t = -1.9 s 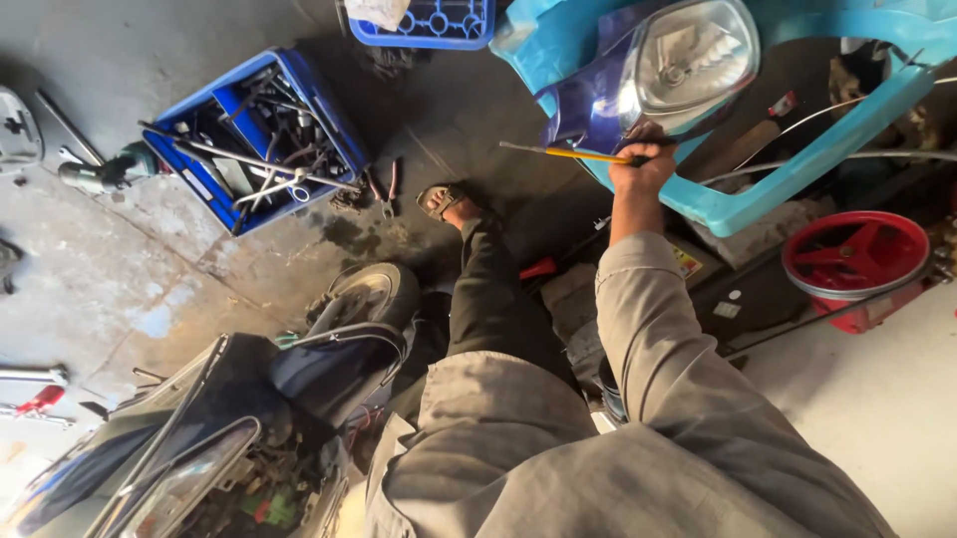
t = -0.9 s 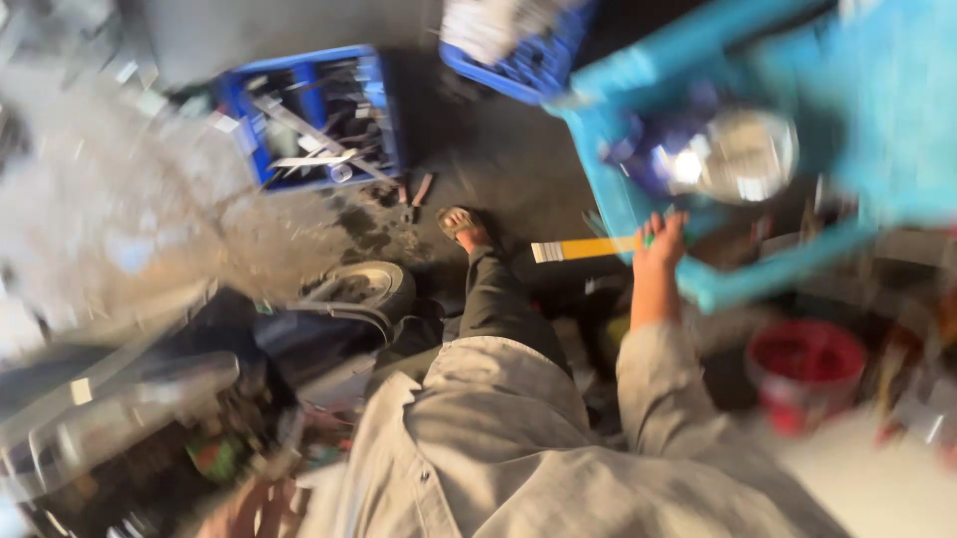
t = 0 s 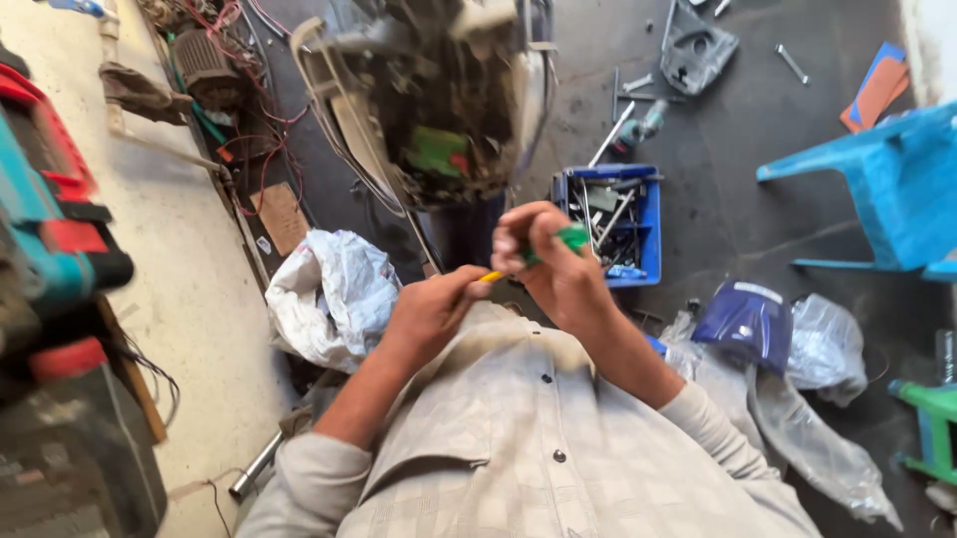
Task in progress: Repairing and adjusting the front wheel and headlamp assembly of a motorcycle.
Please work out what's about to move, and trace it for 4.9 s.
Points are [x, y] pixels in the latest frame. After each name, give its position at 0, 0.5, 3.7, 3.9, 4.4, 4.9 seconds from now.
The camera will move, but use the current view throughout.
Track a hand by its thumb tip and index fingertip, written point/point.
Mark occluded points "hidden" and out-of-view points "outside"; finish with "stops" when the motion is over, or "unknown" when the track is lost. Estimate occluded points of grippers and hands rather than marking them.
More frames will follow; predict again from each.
green-handled screwdriver with yellow shaft: [511, 266] [342, 251] [312, 238] [333, 246] [402, 229] [494, 248]
left hand: [491, 292]/[491, 266] [333, 270]/[337, 278] [308, 247]/[313, 266] [329, 257]/[328, 270] [392, 239]/[385, 243] [488, 252]/[475, 247]
right hand: [562, 212]/[523, 213] outside outside [558, 78]/[565, 65] [640, 426]/[632, 427] [618, 340]/[614, 339]

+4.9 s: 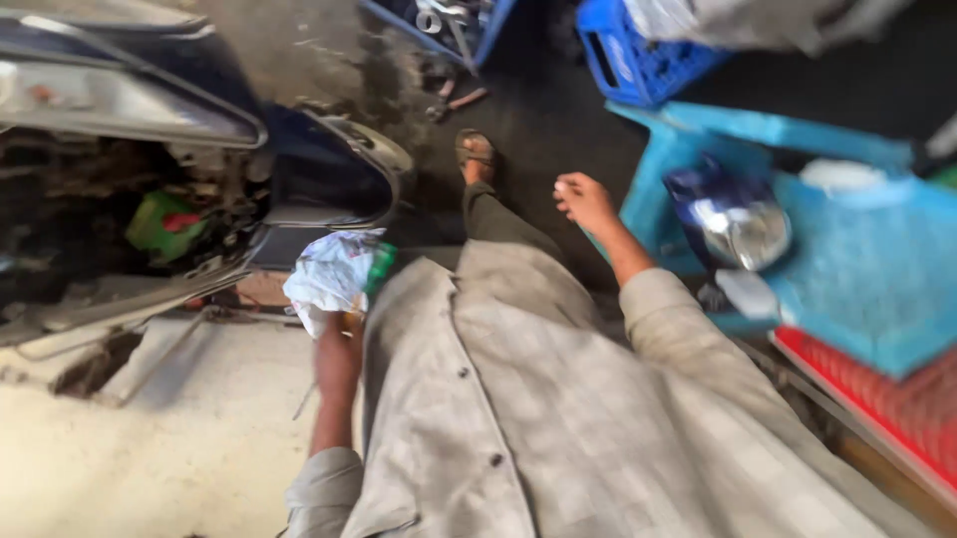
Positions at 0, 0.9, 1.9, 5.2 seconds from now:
green-handled screwdriver with yellow shaft: [363, 299] [396, 295] [400, 291] hidden
left hand: [362, 317]/[351, 319] [395, 283]/[388, 299] [399, 278]/[396, 288] unknown
right hand: [562, 186]/[560, 183] [479, 139]/[472, 126] [468, 128]/[469, 124] [55, 417]/[32, 412]

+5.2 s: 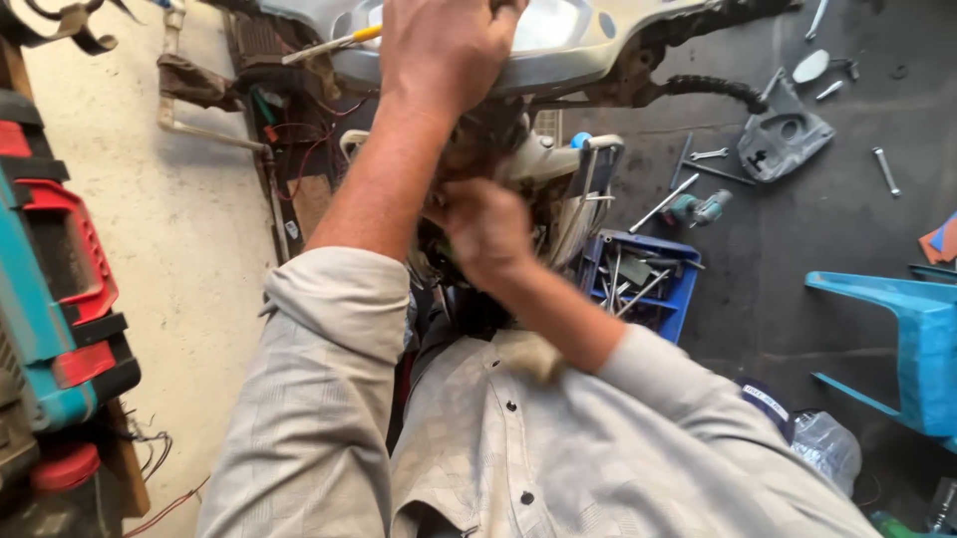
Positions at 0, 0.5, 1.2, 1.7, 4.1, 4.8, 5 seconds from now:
green-handled screwdriver with yellow shaft: hidden outside outside [491, 130] hidden hidden [237, 488]
pink-handled pliers: hidden [475, 217] [509, 242] [619, 258] hidden hidden outside
scooter handlebar with grey speedometer cowl: hidden [487, 28] [484, 5] stops
right hand: [459, 189]/[451, 166] [465, 168]/[450, 151] [509, 279]/[497, 274] [598, 286]/[598, 299] outside unknown

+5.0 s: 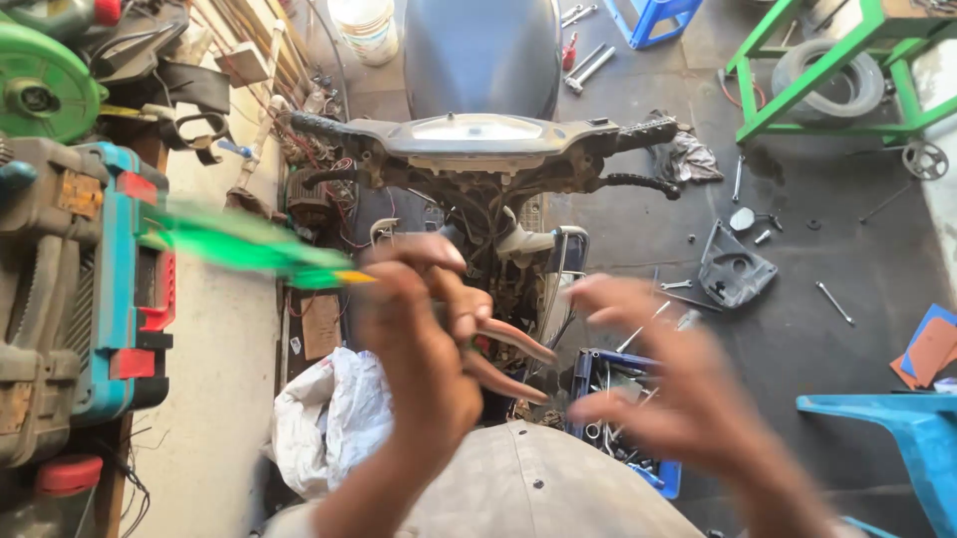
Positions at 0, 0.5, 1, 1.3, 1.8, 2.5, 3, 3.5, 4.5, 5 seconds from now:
green-handled screwdriver with yellow shaft: [359, 278] [470, 328] [452, 298] [472, 225] [489, 230] [490, 220] [488, 229] [483, 229] [481, 237] [475, 234]
pink-handled pliers: [481, 347] [504, 354] [547, 337] [527, 270] [504, 265] [513, 280] [519, 275] [515, 281] [514, 289] [513, 290]
scooter handlebar with grey speedometer cowl: [478, 142] [478, 142] [478, 142] [478, 142] [478, 142] [458, 148] [467, 158] [468, 151] [457, 153] [446, 146]
left hand: [382, 293]/[430, 261] [454, 307]/[481, 315] [469, 275]/[467, 274] [498, 219]/[500, 220] [514, 229]/[508, 214] [515, 206]/[509, 206] [513, 217]/[514, 223] [510, 219]/[511, 224] [504, 225]/[509, 228] [502, 224]/[497, 218]
right hand: [576, 414]/[589, 296] [520, 388]/[510, 371] [555, 334]/[533, 336] [539, 244]/[504, 253] [518, 245]/[480, 249] [524, 270]/[495, 267] [528, 269]/[504, 264] [518, 277]/[498, 271] [514, 288]/[498, 283] [513, 292]/[496, 292]

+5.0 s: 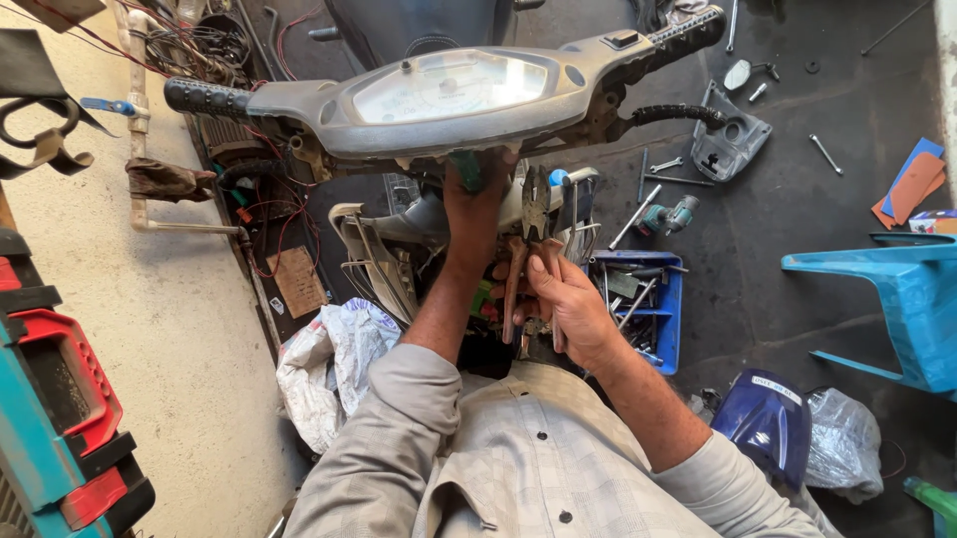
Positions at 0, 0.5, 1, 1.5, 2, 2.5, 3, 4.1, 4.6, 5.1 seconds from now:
green-handled screwdriver with yellow shaft: [470, 178] [466, 176] [460, 172] [456, 166] [456, 166] [454, 170] [451, 195] [439, 167] [405, 225] [453, 317]
pink-handled pliers: [534, 254] [537, 257] [540, 264] [541, 266] [542, 267] [543, 268] [561, 266] [579, 276] [577, 283] [521, 288]
scooter handlebar with grey speedometer cowl: [450, 102] [450, 99] [443, 97] [434, 91] [439, 90] [436, 95] [422, 92] [415, 65] [404, 48] [404, 48]
left hand: [506, 162]/[494, 150] [496, 153]/[500, 146] [494, 154]/[495, 149] [493, 149]/[490, 148] [486, 148]/[491, 153] [482, 150]/[490, 158] [479, 169]/[471, 159] [470, 162]/[462, 169] [430, 200]/[418, 201] [463, 283]/[475, 273]
right hand: [536, 259]/[510, 257] [538, 260]/[514, 249] [545, 270]/[514, 257] [547, 277]/[520, 261] [547, 277]/[519, 261] [549, 280]/[521, 264] [564, 277]/[538, 259] [582, 283]/[560, 266] [578, 292]/[559, 274] [504, 328]/[503, 295]

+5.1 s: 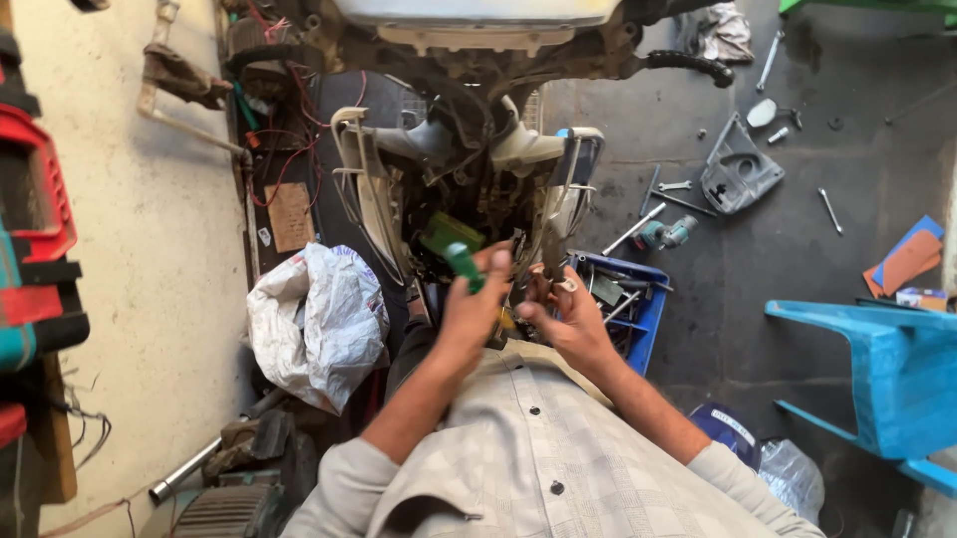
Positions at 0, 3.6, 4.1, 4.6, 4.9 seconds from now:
green-handled screwdriver with yellow shaft: [478, 288] [555, 343] [555, 384] [534, 382] [468, 342]
pink-handled pliers: [550, 272] [565, 339] [564, 388] [531, 391] hidden
right hand: [526, 308]/[531, 276] [551, 330]/[555, 333] [549, 373]/[554, 376] [521, 378]/[524, 378] [466, 371]/[466, 342]

